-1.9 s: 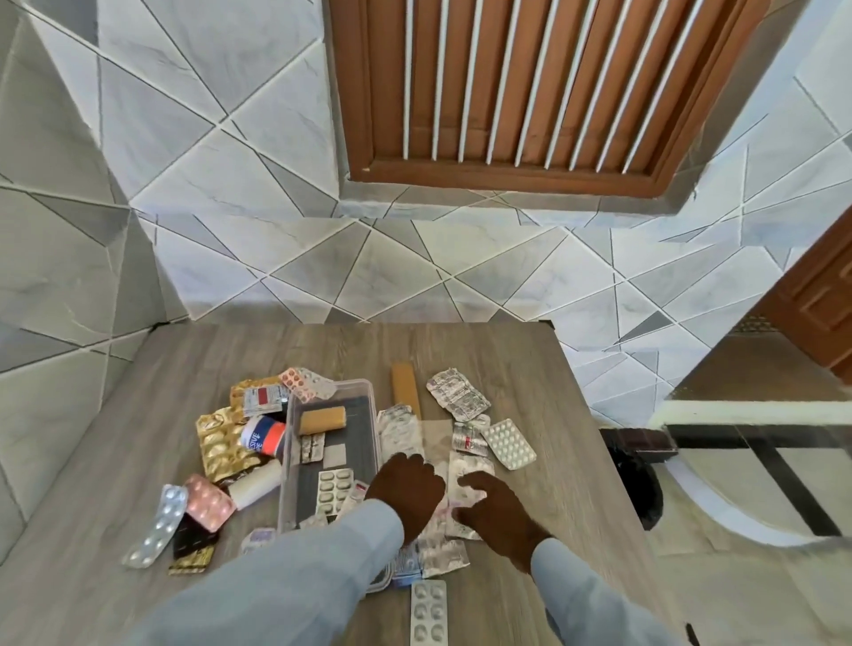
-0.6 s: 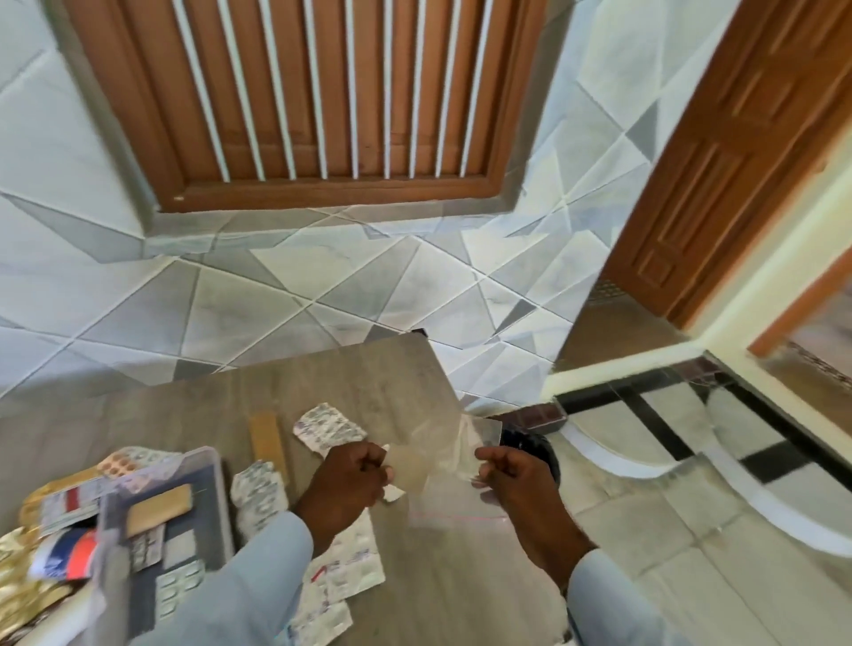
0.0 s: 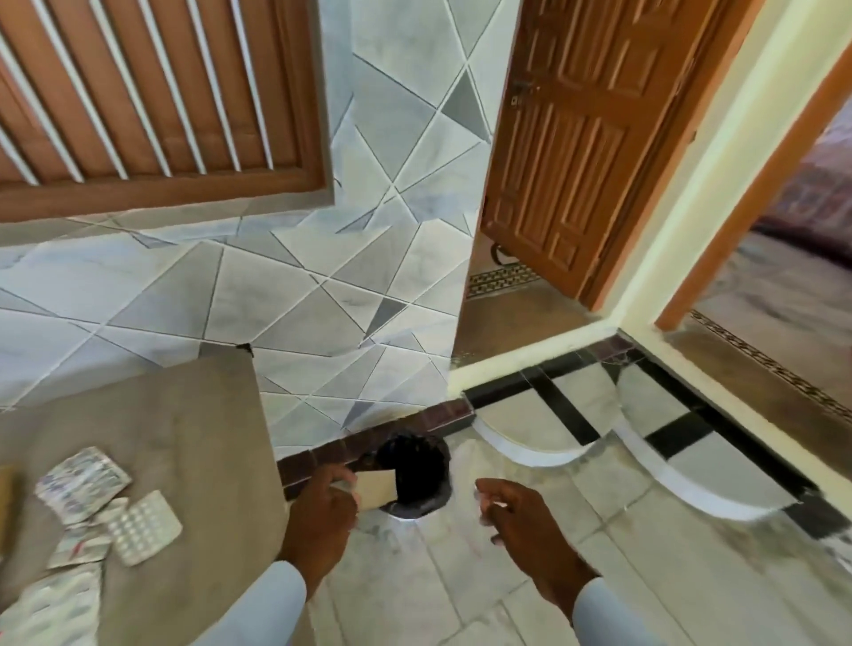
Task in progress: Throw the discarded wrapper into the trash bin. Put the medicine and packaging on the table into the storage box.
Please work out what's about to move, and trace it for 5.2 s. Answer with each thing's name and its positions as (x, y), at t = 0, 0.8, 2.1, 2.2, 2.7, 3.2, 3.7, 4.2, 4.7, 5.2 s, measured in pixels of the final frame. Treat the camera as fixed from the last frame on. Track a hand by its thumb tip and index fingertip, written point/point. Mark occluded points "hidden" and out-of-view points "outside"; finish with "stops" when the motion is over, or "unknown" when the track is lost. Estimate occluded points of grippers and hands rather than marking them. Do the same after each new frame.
tan paper scrap: (375, 487) (394, 436) hidden hidden hidden hidden hidden hidden hidden hidden
clear plastic wrapper: (482, 503) (438, 421) hidden hidden hidden hidden hidden hidden hidden hidden
left hand: (346, 503)/(358, 484) (401, 438)/(397, 439) (397, 450)/(394, 450) (393, 434)/(392, 433) (357, 288)/(360, 282) (143, 269)/(138, 242) unknown
right hand: (482, 497)/(471, 489) (446, 438)/(438, 429) (419, 448)/(417, 438) (414, 433)/(413, 424) (381, 288)/(383, 279) (340, 230)/(345, 204) unknown

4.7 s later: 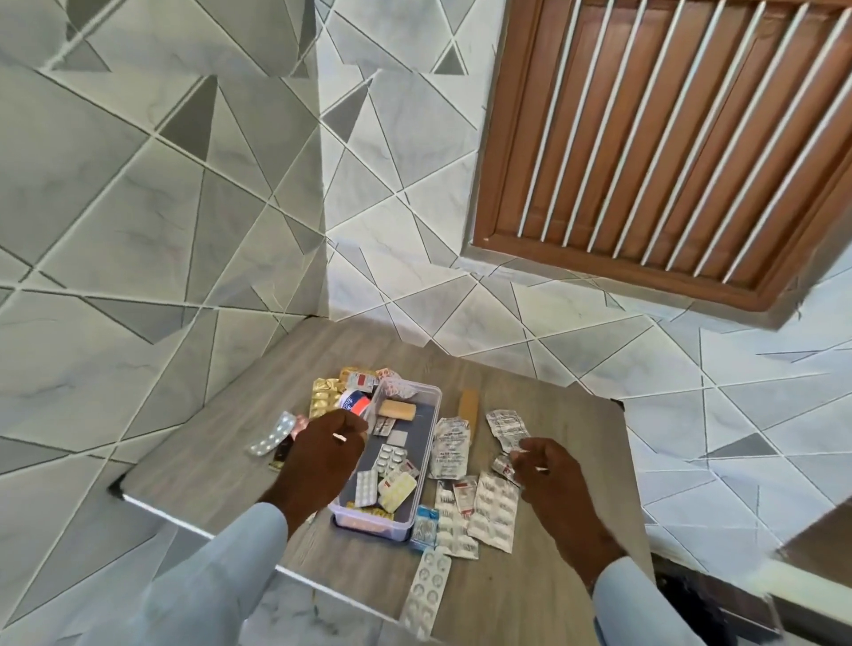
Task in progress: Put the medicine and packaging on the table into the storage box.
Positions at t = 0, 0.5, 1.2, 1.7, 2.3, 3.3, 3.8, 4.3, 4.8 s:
silver printed blister pack: (450, 448) (450, 448) (449, 419) (462, 460) (471, 431) (374, 462) (370, 462) (373, 472) (373, 472)
large white blister pack: (494, 512) (494, 512) (494, 504) (490, 508) (503, 457) (387, 477) (382, 480) (393, 473) hidden
left hand: (360, 433)/(371, 429) (431, 456)/(445, 448) (466, 447)/(489, 445) (463, 433)/(472, 439) (467, 419)/(470, 415) (362, 441)/(370, 420) (358, 441)/(369, 429) (376, 439)/(387, 428) (463, 461)/(468, 446)
right hand: (512, 459)/(514, 450) (504, 511)/(517, 509) (480, 500)/(518, 502) (489, 496)/(498, 505) (510, 448)/(499, 439) (387, 460)/(394, 450) (385, 471)/(392, 459) (427, 463)/(430, 452) (496, 483)/(506, 474)

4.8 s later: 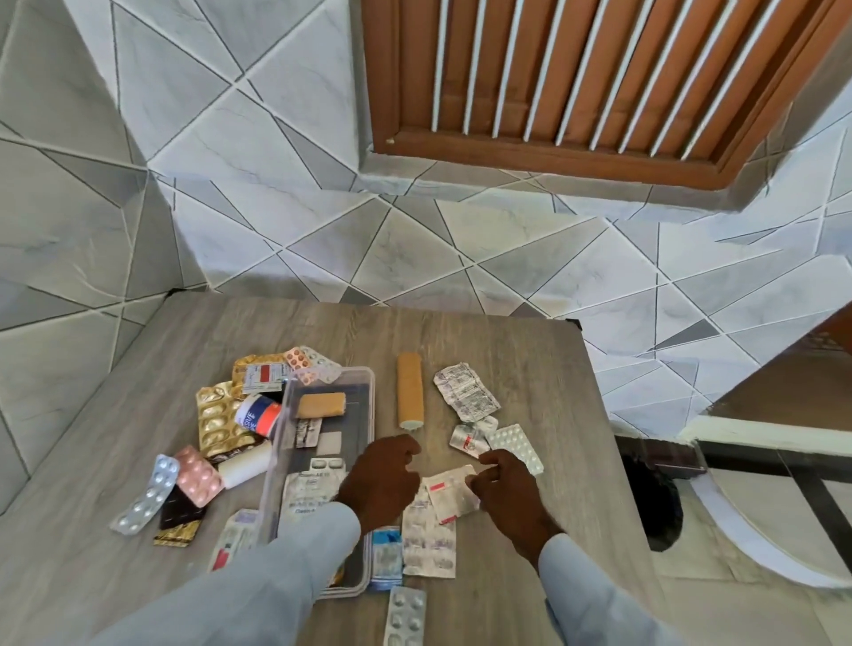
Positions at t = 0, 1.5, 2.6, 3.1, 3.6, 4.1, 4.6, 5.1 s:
white blister pack with red-striped sachet: (437, 517) (448, 457) (306, 523) stops
long silver blister strip: (405, 618) (335, 510) hidden hidden hidden hidden hidden hidden
cream bandage roll: (246, 465) (246, 465) (246, 465) (246, 465) (251, 462) (215, 437) (279, 399) (280, 407)
blue and red medicine jar: (260, 414) (260, 414) (260, 414) (260, 414) (259, 392) (258, 368) (341, 398) (352, 406)
left hand: (418, 473)/(420, 446) (313, 475)/(348, 456) (266, 501)/(290, 468) (211, 473)/(207, 447) (223, 502)/(232, 475) (204, 450)/(217, 407) (279, 405)/(277, 363) (283, 417)/(276, 379)
right hand: (463, 482)/(472, 465) (466, 426)/(467, 422) (312, 518)/(316, 503) (282, 446)/(283, 418) (240, 414)/(242, 387) (227, 381)/(258, 344) (319, 409)/(343, 379) (329, 462)/(347, 427)

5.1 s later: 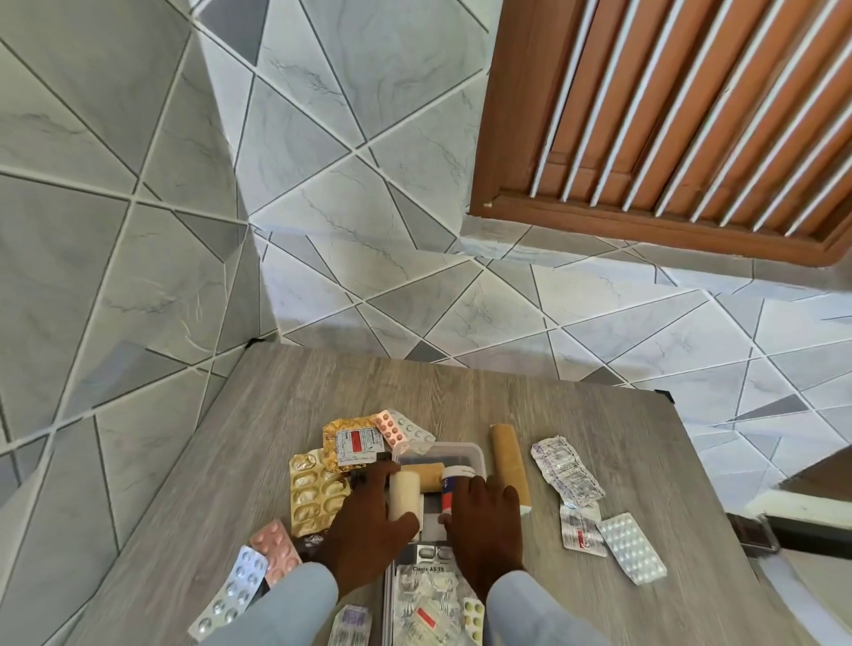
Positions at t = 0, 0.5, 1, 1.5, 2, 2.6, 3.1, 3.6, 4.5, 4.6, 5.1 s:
cream bandage roll: (405, 497) (415, 488) (414, 502) (412, 515) stops
blue and red medicine jar: (457, 487) (450, 506) (456, 507) stops
long tan bandage roll: (510, 465) (510, 465) (510, 465) (504, 464) (498, 500) (468, 615) (492, 633) stops
crumpled silver foil packs: (567, 473) (567, 473) (567, 473) (567, 473) (567, 473) (567, 473) (567, 473) (567, 473) (560, 489) (558, 487) (447, 482)
white round-pill blister pack: (632, 547) (632, 547) (632, 547) (632, 547) (632, 547) (632, 547) (632, 547) (630, 536) (566, 561) (565, 553) (485, 561)
left hand: (416, 512)/(403, 466) (433, 503)/(413, 455) (420, 517)/(432, 484) (412, 466)/(416, 456) (437, 476)/(440, 462) (447, 530)/(462, 516) (420, 497)/(421, 498) (579, 510)/(568, 488) (560, 505)/(550, 487) (561, 506)/(554, 485) (452, 481)/(441, 443)
right hand: (445, 557)/(464, 517) (457, 514)/(453, 464) (461, 515)/(464, 481) (504, 481)/(525, 469) (494, 521)/(511, 482) (473, 620)/(481, 614) (570, 565)/(580, 553) (624, 540)/(657, 531) (573, 523)/(593, 512) (569, 525)/(593, 506) (481, 532)/(488, 503)

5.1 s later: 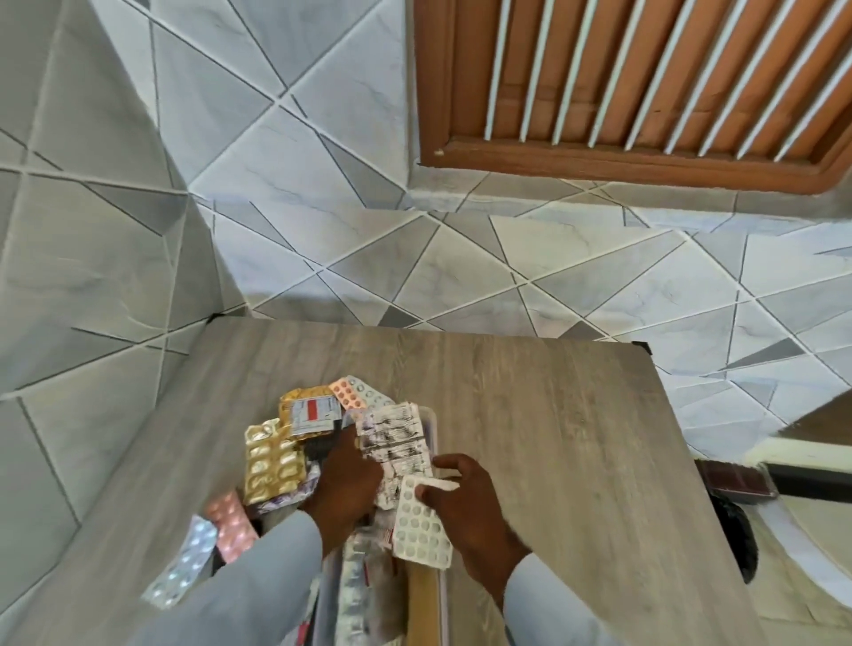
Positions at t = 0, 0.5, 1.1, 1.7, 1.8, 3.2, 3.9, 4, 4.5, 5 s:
crumpled silver foil packs: (394, 446) (374, 540) (375, 594) (369, 569) (376, 558) (376, 558) hidden hidden hidden hidden
white round-pill blister pack: (425, 522) (420, 583) (410, 611) (372, 643) (370, 641) (374, 629) (374, 629) (374, 629) hidden hidden
bunch of blue, pink and dark blister strips: (208, 546) (208, 546) (208, 546) (208, 546) (208, 546) (238, 540) (351, 538) (386, 567) stops
left hand: (391, 445)/(384, 408) (346, 548)/(351, 477) outside/(330, 571) outside/(348, 583) (339, 634)/(347, 569) (227, 555)/(211, 550) (331, 564)/(334, 522) (359, 581)/(376, 525) (368, 598)/(381, 592) (367, 626)/(368, 582)
right hand: (419, 494)/(429, 466) (424, 548)/(422, 521) (411, 573)/(405, 564) (369, 643)/(376, 607) (369, 643)/(377, 592) (226, 548)/(252, 537) (352, 542)/(344, 534) (390, 577)/(388, 572) outside (375, 604)/(371, 578)

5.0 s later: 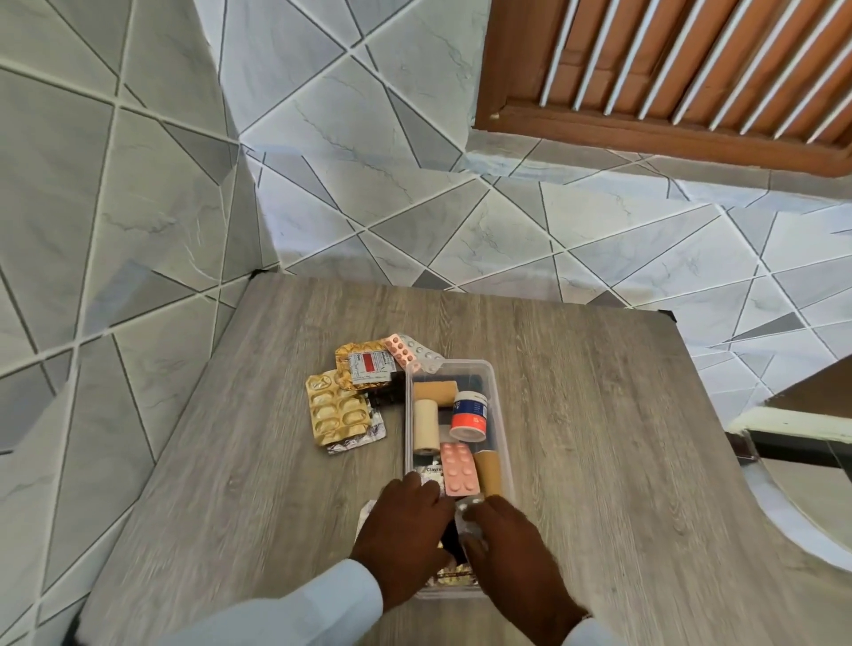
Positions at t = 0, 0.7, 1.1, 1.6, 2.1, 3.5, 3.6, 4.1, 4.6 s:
bunch of blue, pink and dark blister strips: (461, 499) (452, 461) stops
white packet with red label: (365, 517) (373, 556) (306, 503) (301, 418) (293, 435) (424, 468) (426, 471) (445, 515) (438, 517)
large gold blister pack: (338, 408) (338, 408) (338, 408) (336, 411) (315, 447) (468, 500) (468, 487) (476, 503) (472, 505)
left hand: (457, 542)/(451, 507) (372, 570)/(379, 501) (306, 517)/(315, 489) (300, 419)/(290, 391) (288, 450)/(298, 428) (415, 481)/(420, 478) (417, 484)/(419, 482) (434, 528)/(437, 454) (447, 524)/(454, 470)
right hand: (463, 523)/(454, 503) (382, 497)/(374, 482) (348, 437)/(361, 414) (336, 422)/(369, 389) (312, 447)/(327, 428) (460, 563)/(478, 536) (455, 538)/(476, 513) (454, 578)/(468, 538) (472, 604)/(476, 541)

